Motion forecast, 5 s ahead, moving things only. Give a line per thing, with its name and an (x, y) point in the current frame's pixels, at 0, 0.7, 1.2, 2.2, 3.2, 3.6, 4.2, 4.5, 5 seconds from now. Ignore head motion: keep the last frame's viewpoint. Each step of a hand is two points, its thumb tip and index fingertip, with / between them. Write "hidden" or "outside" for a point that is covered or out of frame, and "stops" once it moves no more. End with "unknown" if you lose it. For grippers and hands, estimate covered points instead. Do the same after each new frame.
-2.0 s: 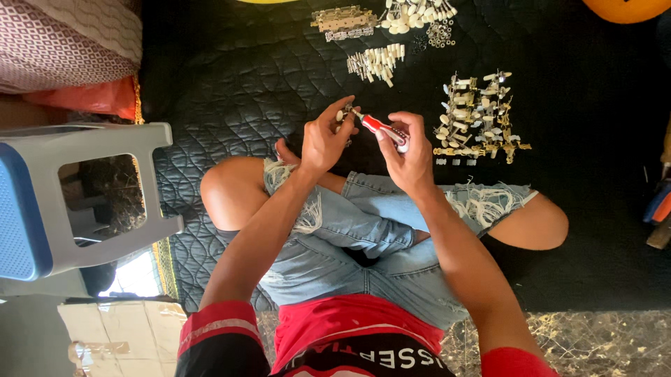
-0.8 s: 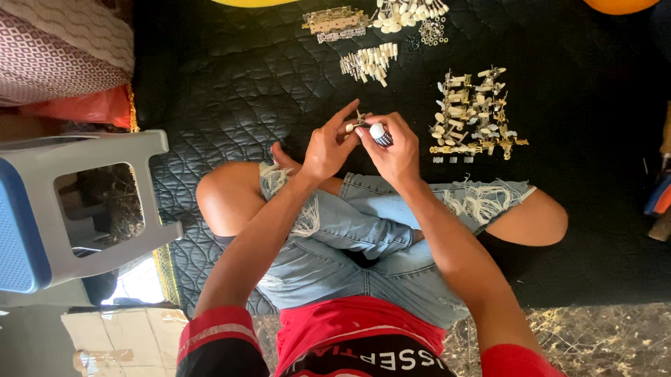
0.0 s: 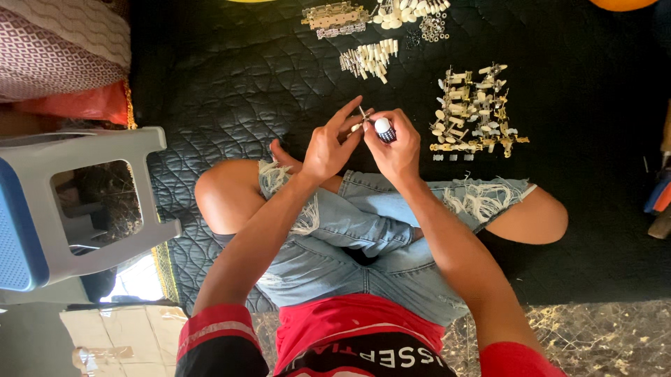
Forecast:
stars-and-stripes screwdriver: (385, 131) (386, 128) (389, 127) (412, 112) (393, 128) (396, 120) (394, 115) stops
three-peg guitar tuner strip with cream knobs: (363, 121) (363, 121) (365, 130) (359, 131) (356, 129) (353, 127) stops
left hand: (358, 132)/(359, 97) (357, 131)/(359, 96) (352, 118)/(364, 104) (350, 117)/(358, 108) (349, 115)/(356, 104) (342, 114)/(349, 106) stops
right hand: (368, 125)/(373, 120) (368, 123)/(371, 119) (372, 120)/(375, 116) (427, 113)/(431, 103) (387, 131)/(402, 115) (397, 127)/(413, 101) (400, 119)/(411, 102) (402, 117)/(408, 106) (400, 120)/(414, 95)

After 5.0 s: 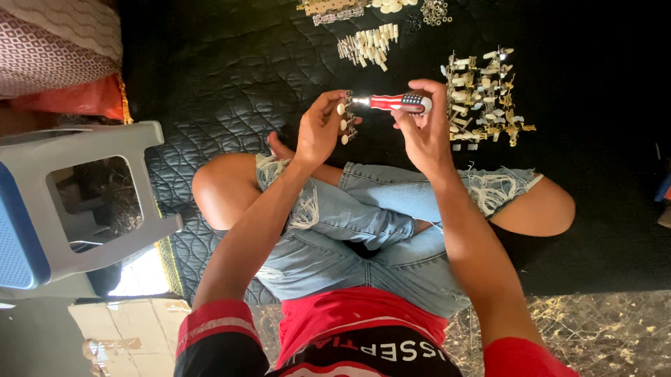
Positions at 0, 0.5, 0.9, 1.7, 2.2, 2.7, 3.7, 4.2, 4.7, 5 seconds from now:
stars-and-stripes screwdriver: (395, 103) (391, 107) (390, 108) (400, 123) (391, 124) (393, 122) (396, 111) (401, 109) (402, 107) (392, 112)
three-peg guitar tuner strip with cream knobs: (347, 117) (346, 117) (346, 117) (360, 125) (362, 130) (362, 131) (345, 111) stops
left hand: (341, 103)/(348, 94) (337, 103)/(343, 92) (339, 103)/(345, 92) (354, 113)/(363, 101) (360, 116)/(365, 106) (361, 116)/(368, 104) (338, 99)/(344, 88) stops
right hand: (399, 111)/(414, 84) (402, 107)/(409, 94) (393, 111)/(404, 95) (378, 119)/(380, 111) (366, 119)/(373, 113) (370, 121)/(377, 117) (384, 117)/(391, 112) (388, 114)/(387, 109) (389, 111)/(389, 108) (383, 115)/(388, 113)

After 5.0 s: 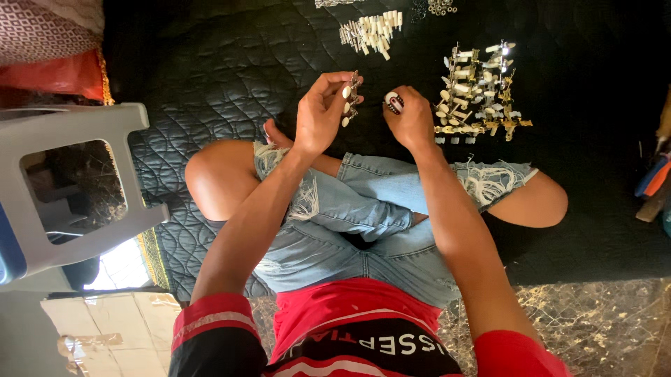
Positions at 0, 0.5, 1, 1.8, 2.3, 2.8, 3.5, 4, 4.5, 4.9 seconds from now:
stars-and-stripes screwdriver: (394, 103) (403, 96) (394, 104) outside (428, 56) (394, 104) (445, 2) (398, 86) (387, 115) (459, 90)
three-peg guitar tuner strip with cream knobs: (350, 99) (348, 95) (349, 94) (340, 85) (340, 85) (343, 85) (339, 85) (353, 91) (367, 105) (440, 66)
left hand: (346, 86)/(353, 78) (342, 82)/(348, 72) (345, 81)/(349, 71) (335, 75)/(342, 59) (335, 73)/(343, 62) (338, 72)/(344, 61) (333, 76)/(338, 58) (344, 77)/(351, 67) (359, 89)/(363, 80) (352, 84)/(352, 78)
right hand: (385, 105)/(391, 103) (389, 102)/(391, 91) (389, 110)/(389, 100) outside (416, 63)/(418, 60) (393, 115)/(394, 103) (431, 1)/(436, 1) (383, 91)/(388, 80) (369, 123)/(371, 101) (439, 85)/(448, 65)

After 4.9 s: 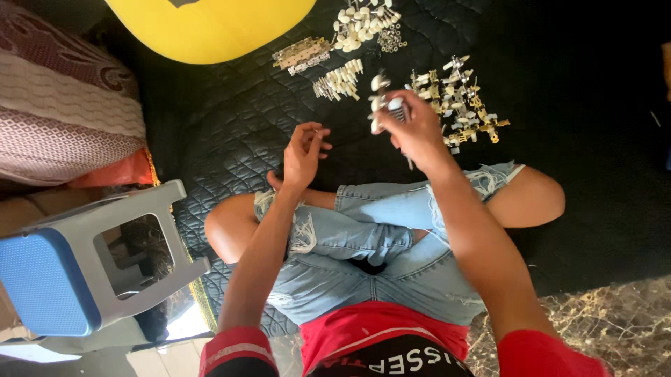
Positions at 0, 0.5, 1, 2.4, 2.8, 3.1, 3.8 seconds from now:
stars-and-stripes screwdriver: (401, 117) (435, 97) (418, 104) (384, 136) (377, 127) (365, 120) (359, 122)
three-peg guitar tuner strip with cream knobs: (377, 103) (419, 74) (398, 86) (326, 130) stops
left hand: (318, 132)/(319, 127) (327, 100)/(319, 97) (331, 136)/(329, 123) (326, 138)/(326, 124) (327, 138)/(323, 128) (330, 140)/(326, 127) (333, 142)/(328, 128)
right hand: (380, 118)/(387, 99) (415, 85)/(420, 78) (395, 103)/(402, 85) (373, 107)/(370, 102) (390, 99)/(381, 92) (381, 108)/(379, 94) (369, 118)/(369, 99)

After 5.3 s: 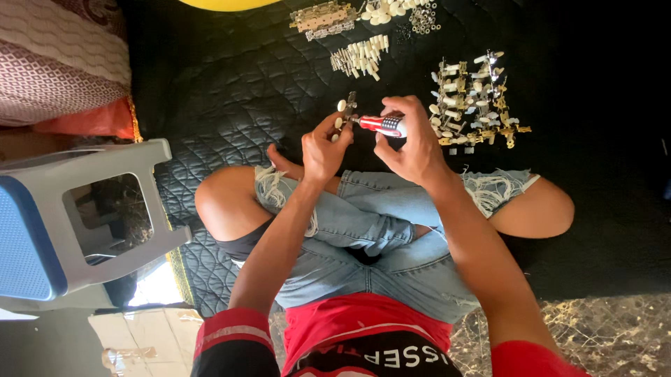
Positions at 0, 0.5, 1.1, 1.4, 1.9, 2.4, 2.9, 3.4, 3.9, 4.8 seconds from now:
stars-and-stripes screwdriver: (380, 125) (381, 124) (380, 121) (380, 119) (377, 119) (376, 120) (373, 122) (373, 119) (388, 107) (338, 108)
three-peg guitar tuner strip with cream knobs: (345, 117) (344, 116) (341, 115) (339, 114) (336, 114) (335, 114) (333, 112) (332, 112) (333, 113) (360, 120)
left hand: (352, 127)/(349, 116) (350, 124)/(348, 111) (347, 123)/(343, 109) (346, 123)/(341, 109) (341, 121)/(336, 108) (341, 120)/(337, 108) (338, 118)/(335, 107) (337, 119)/(334, 109) (339, 120)/(334, 108) (360, 130)/(367, 111)
right hand: (380, 132)/(385, 103) (379, 126)/(385, 104) (386, 126)/(394, 105) (384, 125)/(391, 106) (383, 119)/(391, 103) (374, 129)/(388, 102) (378, 132)/(387, 101) (380, 127)/(385, 104) (389, 115)/(399, 99) (366, 120)/(372, 115)

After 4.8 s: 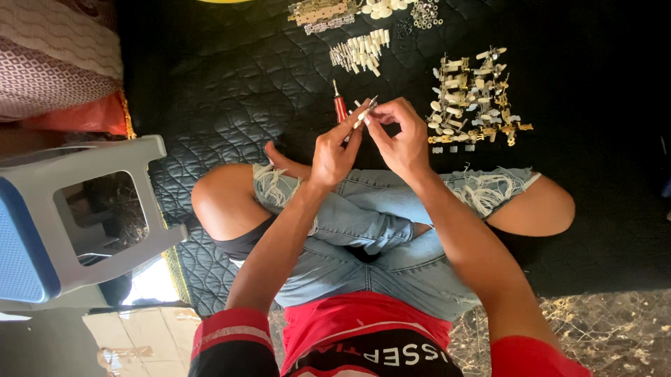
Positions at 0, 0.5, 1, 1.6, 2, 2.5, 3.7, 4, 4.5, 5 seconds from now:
stars-and-stripes screwdriver: (340, 107) (340, 107) (340, 107) (340, 107) (359, 104) (387, 99) (383, 106) (386, 110) (385, 110) (389, 106)
three-peg guitar tuner strip with cream knobs: (362, 117) (363, 120) (365, 121) (332, 110) (339, 110) stops
left hand: (361, 128)/(369, 108) (362, 129)/(357, 96) (362, 132)/(357, 95) (322, 105)/(327, 98) (328, 105)/(331, 102) (321, 102)/(329, 91) (324, 105)/(333, 98) stops
right hand: (367, 117)/(373, 112) (371, 118)/(375, 113) (372, 120)/(376, 113) (347, 143)/(346, 125) (358, 136)/(358, 132) (406, 103)/(411, 87) (397, 114)/(396, 92) (392, 121)/(404, 89) (388, 119)/(402, 88) (394, 113)/(402, 94)

